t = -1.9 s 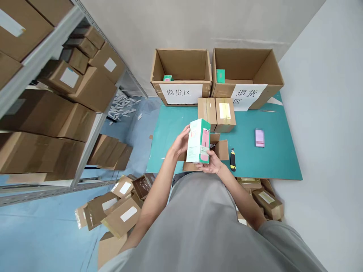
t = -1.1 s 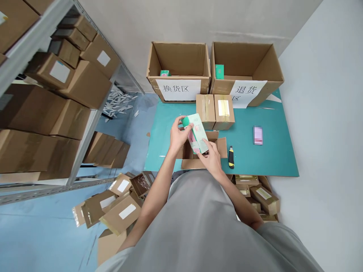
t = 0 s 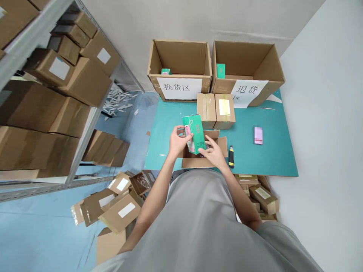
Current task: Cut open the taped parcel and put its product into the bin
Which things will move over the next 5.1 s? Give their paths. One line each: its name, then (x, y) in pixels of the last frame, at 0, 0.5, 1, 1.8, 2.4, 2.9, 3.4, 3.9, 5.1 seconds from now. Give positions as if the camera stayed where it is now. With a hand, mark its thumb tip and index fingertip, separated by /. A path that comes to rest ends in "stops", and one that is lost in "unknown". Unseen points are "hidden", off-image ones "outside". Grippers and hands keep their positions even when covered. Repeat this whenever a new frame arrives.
green and white product box: (195, 134) (202, 131) (198, 129) (200, 134) (201, 136) (184, 149) (198, 140) (196, 124) (178, 93)
left hand: (194, 134)/(185, 128) (195, 146)/(189, 140) (194, 148)/(185, 141) (188, 144)/(189, 144) (193, 150)/(190, 144) (178, 130)/(184, 130) (188, 144)/(187, 138) (195, 125)/(187, 122) (170, 107)/(165, 112)
right hand: (197, 148)/(204, 134) (199, 142)/(205, 129) (207, 126)/(214, 114) (211, 118)/(209, 119) (204, 118)/(205, 119) (186, 172)/(178, 174) (197, 151)/(195, 137) (208, 119)/(199, 128) (181, 80)/(182, 76)

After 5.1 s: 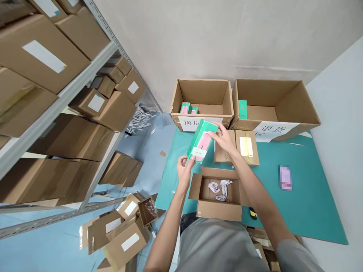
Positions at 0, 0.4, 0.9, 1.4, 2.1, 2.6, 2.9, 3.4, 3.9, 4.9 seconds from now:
green and white product box: (202, 141) (196, 93) (190, 106) (194, 106) stops
open cardboard box with paper filler: (220, 194) (220, 194) (220, 194) (220, 194) (220, 189) (171, 213) (110, 263) outside hidden hidden
left hand: (194, 156)/(187, 158) (192, 106)/(188, 104) (188, 116)/(190, 116) (185, 131)/(186, 127) (198, 186)/(201, 184) (132, 237)/(146, 225) outside outside (164, 218)/(168, 214) (236, 174)/(235, 167)
right hand: (208, 133)/(208, 124) (190, 98)/(193, 92) (188, 118)/(189, 119) (203, 117)/(199, 114) (248, 190)/(237, 187) (190, 199)/(185, 198) (116, 237)/(119, 240) (126, 251)/(132, 251) (198, 221)/(196, 222) (239, 158)/(251, 152)

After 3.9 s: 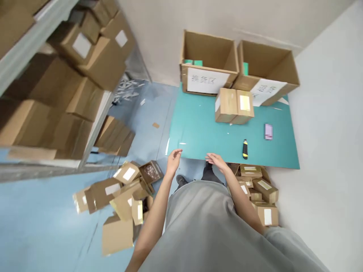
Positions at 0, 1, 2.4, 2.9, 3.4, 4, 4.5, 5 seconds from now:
taped parcel with white and yellow label: (244, 106) (246, 103) (182, 147) (174, 159) (193, 149) (200, 140) (203, 135) (202, 137)
left hand: (180, 152)/(182, 150) (236, 122)/(234, 118) unknown
right hand: (208, 154)/(206, 155) (238, 112)/(246, 109) (199, 159)/(192, 140) (197, 163)/(181, 149) (212, 156)/(198, 141) (215, 150)/(207, 135) (212, 149)/(219, 137) (199, 148)/(219, 143)

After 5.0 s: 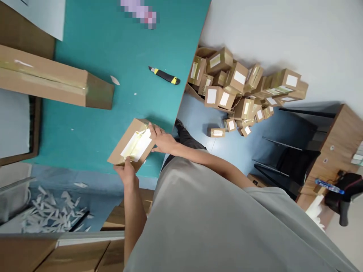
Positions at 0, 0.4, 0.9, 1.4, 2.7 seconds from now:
taped parcel with white and yellow label: (133, 145) (135, 147) (138, 143) (145, 130) (144, 125)
left hand: (129, 157)/(121, 159) (138, 160)/(127, 159) (144, 163)/(132, 161) (136, 154)/(140, 150) (155, 146)/(146, 144)
right hand: (151, 150)/(146, 122) (151, 147)/(149, 120) (152, 142)/(149, 129) (148, 110)/(150, 109) (163, 115)/(153, 108)

